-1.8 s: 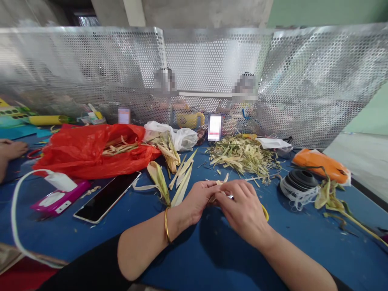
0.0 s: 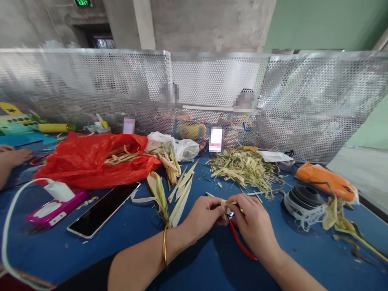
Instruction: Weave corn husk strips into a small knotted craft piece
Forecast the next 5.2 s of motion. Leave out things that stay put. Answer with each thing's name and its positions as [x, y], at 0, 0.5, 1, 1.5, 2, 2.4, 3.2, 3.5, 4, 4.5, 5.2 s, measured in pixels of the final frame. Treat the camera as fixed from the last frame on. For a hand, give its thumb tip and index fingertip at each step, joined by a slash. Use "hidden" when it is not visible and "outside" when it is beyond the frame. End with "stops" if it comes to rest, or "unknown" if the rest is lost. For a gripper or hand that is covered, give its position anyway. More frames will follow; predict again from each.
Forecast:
left hand: [235, 208]/[230, 217] [233, 208]/[232, 213] [231, 207]/[228, 207] [229, 206]/[223, 202] [225, 202]/[220, 199] [227, 205]/[222, 203] [225, 206]/[222, 203] [226, 206]/[222, 203] [228, 210]/[222, 205] [229, 211]/[227, 209] [228, 205]/[228, 206]

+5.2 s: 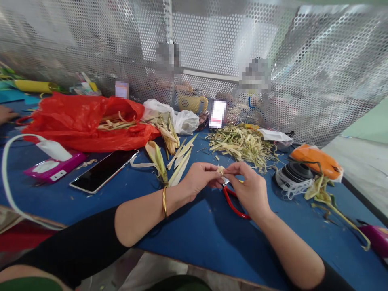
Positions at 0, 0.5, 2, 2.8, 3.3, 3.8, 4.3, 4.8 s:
left hand: [226, 174]/[225, 175] [229, 180]/[228, 179] [230, 181]/[224, 187] [227, 172]/[221, 179] [230, 173]/[222, 177] [227, 173]/[219, 175] [220, 162]/[220, 169] [224, 165]/[222, 174]
right hand: [227, 173]/[228, 173] [229, 173]/[228, 169] [226, 169]/[228, 177] [221, 177]/[226, 188] [225, 176]/[232, 189] [225, 177]/[235, 191] [228, 171]/[230, 176] [222, 177]/[225, 181]

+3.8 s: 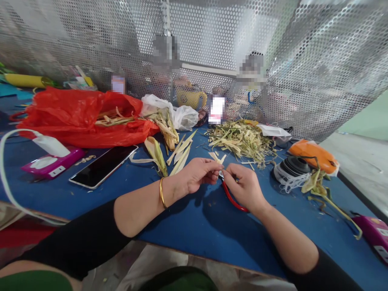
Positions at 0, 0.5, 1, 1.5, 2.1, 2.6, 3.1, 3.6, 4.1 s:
small knotted corn husk piece: [219, 162] [218, 160] [221, 162] [219, 162] [219, 165] [221, 173] [221, 171] [224, 182] [222, 166]
left hand: [227, 167]/[219, 170] [220, 157]/[220, 164] [224, 159]/[222, 169] [228, 169]/[223, 169] [224, 163]/[220, 167] [230, 165]/[225, 175] [232, 175]/[221, 183] [233, 183]/[227, 190] [225, 159]/[226, 170]
right hand: [225, 172]/[235, 185] [228, 166]/[230, 170] [222, 172]/[224, 175] [219, 177]/[221, 180] [213, 183]/[214, 187] [227, 164]/[230, 169] [228, 165]/[230, 172] [223, 170]/[227, 175] [243, 161]/[241, 168]

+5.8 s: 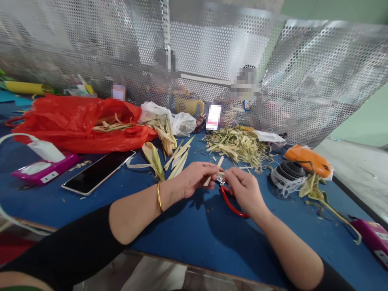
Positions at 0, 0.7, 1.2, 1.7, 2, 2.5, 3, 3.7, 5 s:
small knotted corn husk piece: [218, 171] [224, 174] [221, 172] [221, 169] [223, 177] [224, 175] [210, 163] [206, 172] [206, 172]
long tapered corn husk leaf: [308, 187] [308, 187] [308, 187] [308, 187] [308, 187] [308, 187] [311, 187] hidden [211, 160]
left hand: [224, 171]/[223, 174] [222, 170]/[219, 176] [225, 174]/[219, 177] [227, 174]/[220, 172] [227, 173]/[223, 178] [225, 175]/[223, 177] [209, 170]/[203, 167] [230, 183]/[230, 183] [214, 160]/[213, 159]
right hand: [226, 170]/[228, 183] [231, 162]/[229, 171] [219, 179]/[226, 189] [221, 173]/[225, 182] [226, 172]/[232, 186] [243, 162]/[242, 169] [316, 192]/[319, 202] unknown

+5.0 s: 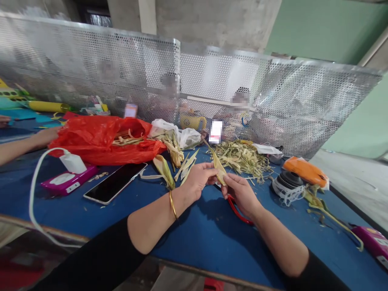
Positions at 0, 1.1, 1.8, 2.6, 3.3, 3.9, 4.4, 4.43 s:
long tapered corn husk leaf: [219, 170] [225, 167] [227, 171] [228, 174] [225, 164] [232, 171] [225, 173] [225, 173]
left hand: [222, 170]/[221, 169] [232, 176]/[226, 174] [234, 184]/[231, 174] [228, 186]/[227, 178] [213, 169]/[220, 161] [219, 168]/[221, 168] [226, 167]/[222, 174] [226, 168]/[222, 175]
right hand: [222, 175]/[222, 185] [225, 175]/[227, 181] [226, 181]/[226, 189] [253, 167]/[259, 168] [279, 157]/[281, 163] [240, 172]/[237, 174] [230, 180]/[229, 174] [230, 181]/[228, 173]

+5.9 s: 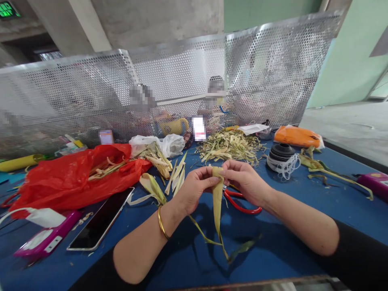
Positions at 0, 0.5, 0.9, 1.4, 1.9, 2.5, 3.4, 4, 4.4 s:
long tapered corn husk leaf: [217, 194] [215, 197] [216, 196] [219, 197] [209, 180] [168, 156] [225, 170] [210, 160] [189, 150]
red and yellow handled scissors: [235, 198] [235, 198] [235, 198] [235, 198] [235, 198] [235, 198] [235, 198] [235, 198] [235, 189]
left hand: [223, 178]/[222, 177] [221, 173]/[218, 179] [221, 173]/[219, 179] [220, 172]/[218, 176] [201, 159]/[199, 166] [161, 152]/[159, 155] [216, 179]/[221, 183] [217, 161]/[212, 164] [198, 157]/[194, 158]
right hand: [219, 171]/[225, 175] [214, 179]/[221, 177] [215, 176]/[222, 178] [219, 171]/[223, 176] [221, 168]/[227, 174] [264, 128]/[271, 134] [222, 165]/[224, 171] [240, 189]/[233, 181] [244, 190]/[235, 186]

